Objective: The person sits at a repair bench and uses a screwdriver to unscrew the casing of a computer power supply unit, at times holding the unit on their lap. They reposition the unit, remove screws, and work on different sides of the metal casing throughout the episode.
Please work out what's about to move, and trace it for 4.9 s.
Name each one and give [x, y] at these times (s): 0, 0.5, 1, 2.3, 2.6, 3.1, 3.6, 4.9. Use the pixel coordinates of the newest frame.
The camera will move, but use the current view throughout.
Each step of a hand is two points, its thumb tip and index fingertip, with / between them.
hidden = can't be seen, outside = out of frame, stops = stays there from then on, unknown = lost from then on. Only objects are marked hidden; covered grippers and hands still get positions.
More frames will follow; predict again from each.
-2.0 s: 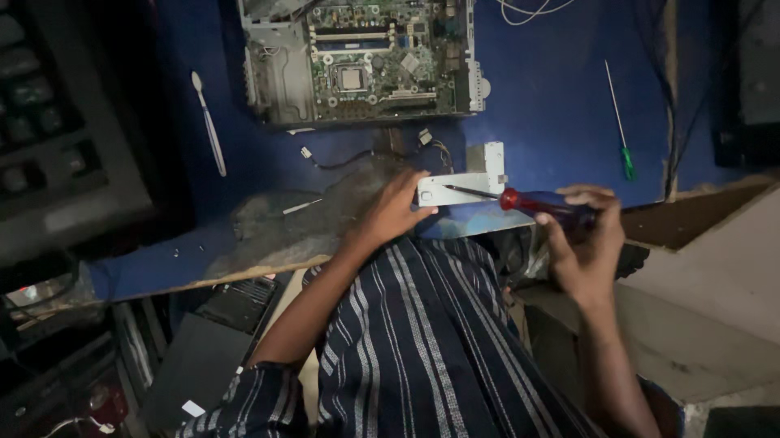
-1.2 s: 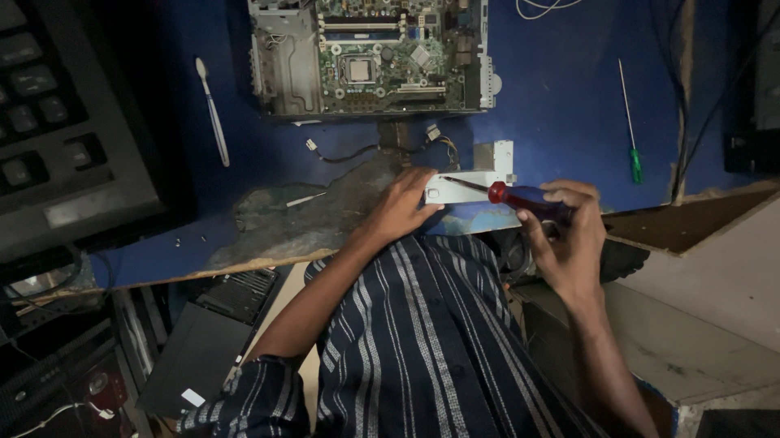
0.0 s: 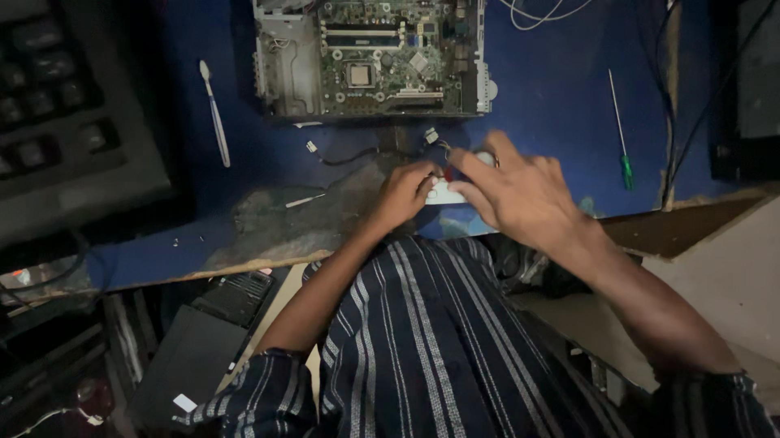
left hand: [435, 181]/[436, 175] [430, 184]/[437, 174] [443, 200]/[439, 173] [443, 204]/[439, 170] [442, 203]/[437, 169] [442, 200]/[436, 166] [442, 199]/[436, 166] [438, 178]/[442, 167]
right hand: [460, 189]/[466, 162] [466, 194]/[484, 172] [462, 192]/[463, 163] [464, 198]/[468, 171] [461, 200]/[473, 169] [467, 183]/[464, 158] [454, 185]/[472, 166] [447, 180]/[478, 159]

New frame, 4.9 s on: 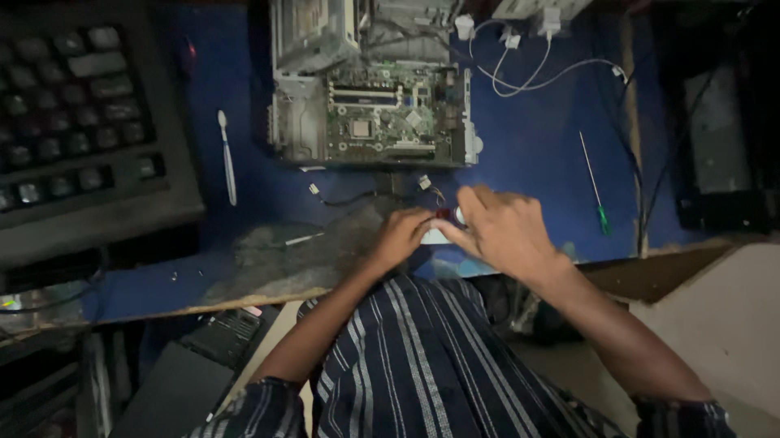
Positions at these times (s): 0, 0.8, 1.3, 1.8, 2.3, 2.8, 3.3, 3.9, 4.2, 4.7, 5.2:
red and blue handled screwdriver: [447, 215] [477, 204] [501, 224] [493, 227] [486, 229] [474, 232] [457, 230] [461, 231] [482, 233] stops
right hand: [439, 224]/[467, 206] [504, 213]/[504, 192] [536, 240]/[539, 215] [524, 248]/[523, 222] [512, 249]/[512, 228] [509, 259]/[491, 231] [465, 259]/[469, 233] [468, 249]/[470, 222] [494, 247]/[500, 224] [493, 252]/[501, 228] [493, 254]/[501, 230]

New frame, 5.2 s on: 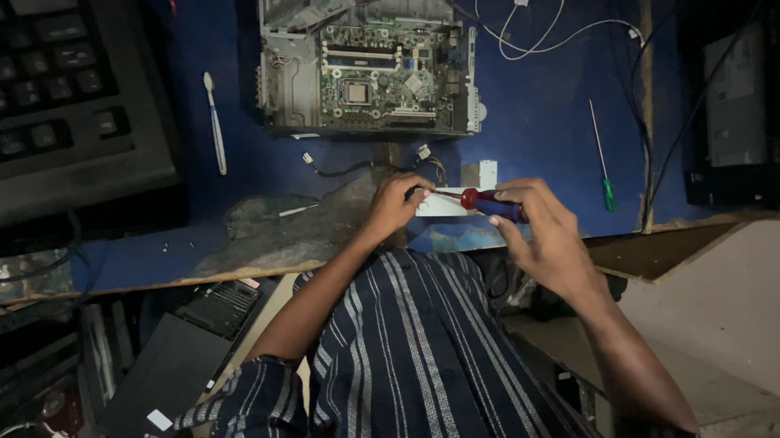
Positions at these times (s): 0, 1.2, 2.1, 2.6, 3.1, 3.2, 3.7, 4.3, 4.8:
red and blue handled screwdriver: [481, 201] hidden [448, 182] [444, 187] [441, 192] [444, 191] [460, 190] [551, 188] [529, 192]
left hand: [427, 193]/[430, 187] [427, 193]/[427, 187] [433, 197]/[429, 190] [426, 204]/[434, 193] [432, 197]/[433, 189] [430, 196]/[434, 185] [428, 193]/[428, 187] [289, 205]/[282, 205] [221, 249]/[212, 241]
right hand: [493, 221]/[502, 196] [437, 181]/[433, 158] [450, 198]/[460, 179] [444, 207]/[453, 189] [445, 203]/[463, 188] [452, 216]/[454, 193] [474, 213]/[473, 187] [581, 200]/[601, 186] [560, 205]/[577, 191]

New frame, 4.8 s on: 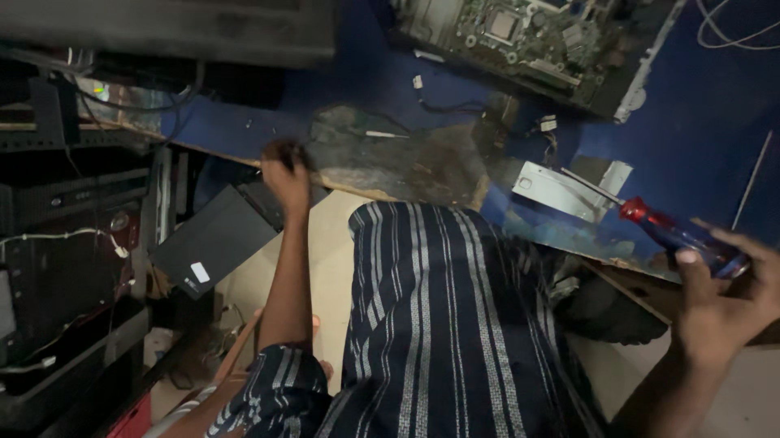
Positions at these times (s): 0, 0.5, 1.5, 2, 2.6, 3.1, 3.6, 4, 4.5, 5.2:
red and blue handled screwdriver: [652, 220] [641, 216] [632, 220] [645, 225] [648, 228] [586, 209] [585, 213] [607, 203] [655, 225] [619, 219]
small metal screw: hidden hidden hidden hidden hidden [458, 160] [470, 158] [478, 163] [556, 174] [559, 176]
left hand: [296, 147]/[290, 135] [308, 150]/[300, 142] [295, 153]/[291, 145] [334, 115]/[325, 104] [334, 110]/[329, 103] [450, 153]/[452, 144] [462, 160]/[465, 151] [473, 169]/[474, 157] [509, 204]/[526, 154] [518, 202]/[532, 165]
right hand: [684, 250]/[716, 244] [672, 245]/[700, 240] [665, 246]/[690, 238] [676, 256]/[709, 246] [679, 260]/[712, 253] [624, 243]/[655, 227] [624, 244]/[656, 226] [652, 219]/[685, 203] [676, 247]/[731, 241] [617, 239]/[670, 225]

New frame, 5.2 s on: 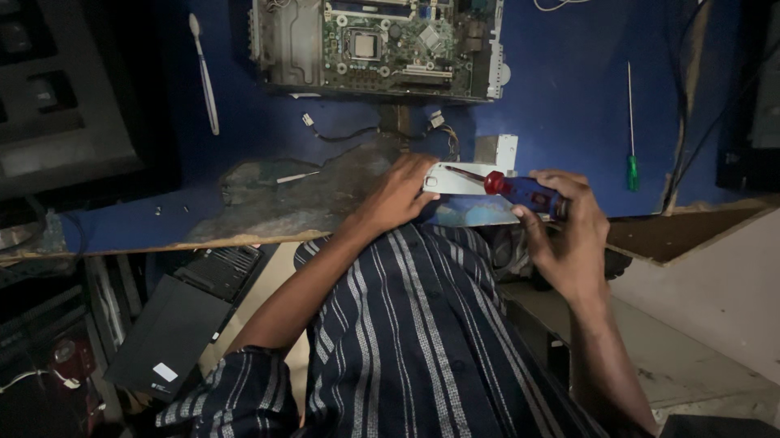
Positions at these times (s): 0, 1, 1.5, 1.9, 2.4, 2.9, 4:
red and blue handled screwdriver: [508, 187] [464, 161] [466, 168] [463, 173] [464, 166] [450, 169] [453, 174]
left hand: [436, 196]/[434, 159] [440, 190]/[439, 159] [444, 171]/[441, 168] [445, 173]/[447, 164] [449, 183]/[450, 162] [447, 178]/[445, 160] [448, 193]/[439, 162]
right hand: [515, 205]/[548, 180] [460, 176]/[477, 139] [466, 190]/[475, 159] [469, 192]/[478, 161] [466, 189]/[479, 164] [454, 187]/[470, 168] [474, 194]/[461, 156]

